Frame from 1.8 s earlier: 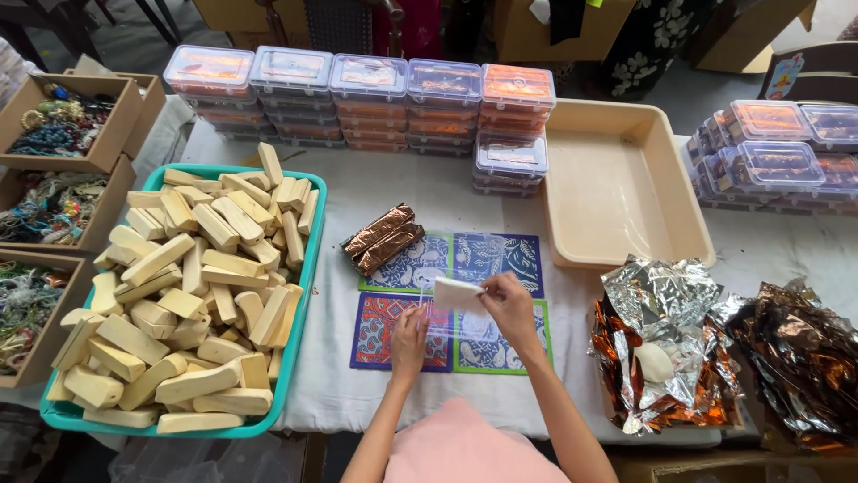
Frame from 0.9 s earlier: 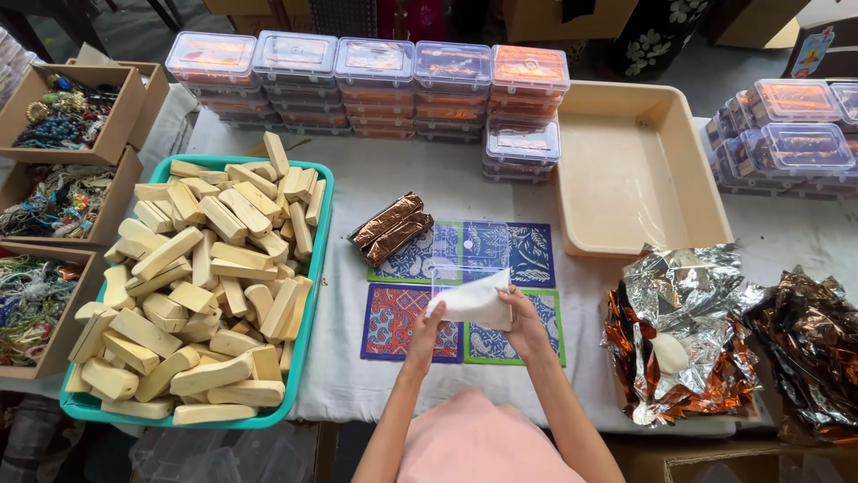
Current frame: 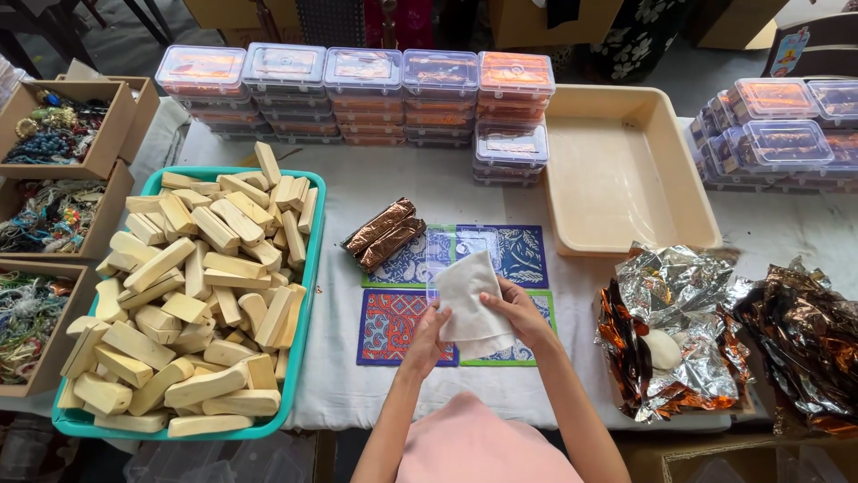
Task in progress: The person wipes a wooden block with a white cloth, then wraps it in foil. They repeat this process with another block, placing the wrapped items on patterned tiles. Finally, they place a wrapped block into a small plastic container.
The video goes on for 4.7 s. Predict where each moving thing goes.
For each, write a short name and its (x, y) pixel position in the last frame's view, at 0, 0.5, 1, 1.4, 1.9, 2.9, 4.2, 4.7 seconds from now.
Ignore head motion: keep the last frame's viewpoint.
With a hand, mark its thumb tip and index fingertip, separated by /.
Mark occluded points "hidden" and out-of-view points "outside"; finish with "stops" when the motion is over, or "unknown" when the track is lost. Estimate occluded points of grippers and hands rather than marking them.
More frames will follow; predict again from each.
white cloth: (473, 302) (464, 293) (472, 296) (468, 309) (453, 311) (451, 292) (465, 310) (459, 287)
left hand: (448, 308)/(446, 295) (454, 319)/(447, 288) (455, 296)/(449, 289) (448, 298)/(427, 274) (461, 325)/(434, 288) (465, 328)/(421, 287) (468, 331)/(428, 289) (462, 329)/(430, 289)
right hand: (483, 294)/(475, 281) (490, 311)/(487, 283) (495, 289)/(496, 276) (491, 294)/(492, 274) (462, 322)/(458, 310) (450, 304)/(437, 286) (465, 321)/(457, 321) (450, 313)/(438, 294)

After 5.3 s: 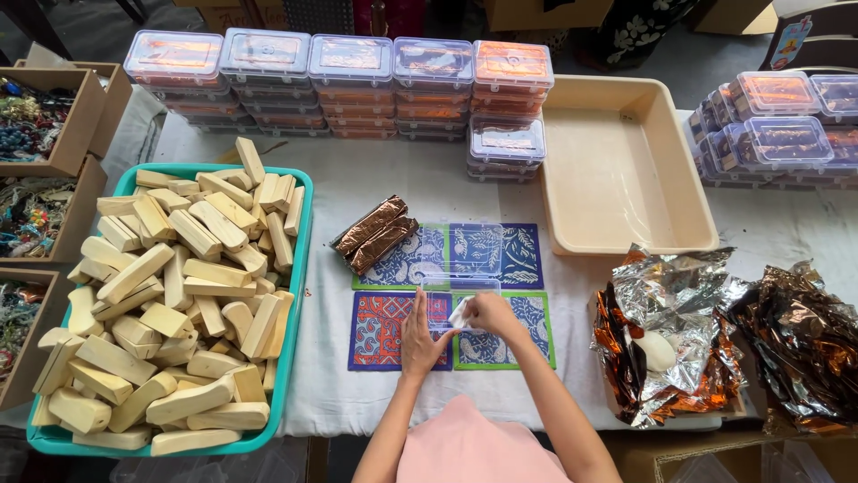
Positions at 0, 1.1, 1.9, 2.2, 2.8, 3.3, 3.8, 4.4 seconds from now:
white cloth: (460, 314) (470, 291) (442, 298) (440, 286) (466, 307) (436, 307) (471, 291) (464, 318)
right hand: (474, 315)/(468, 310) (457, 308)/(449, 295) (444, 322)/(435, 318) (434, 307)/(425, 299) (473, 306)/(466, 298) (435, 318)/(427, 313) (466, 297)/(458, 290) (467, 315)/(470, 309)

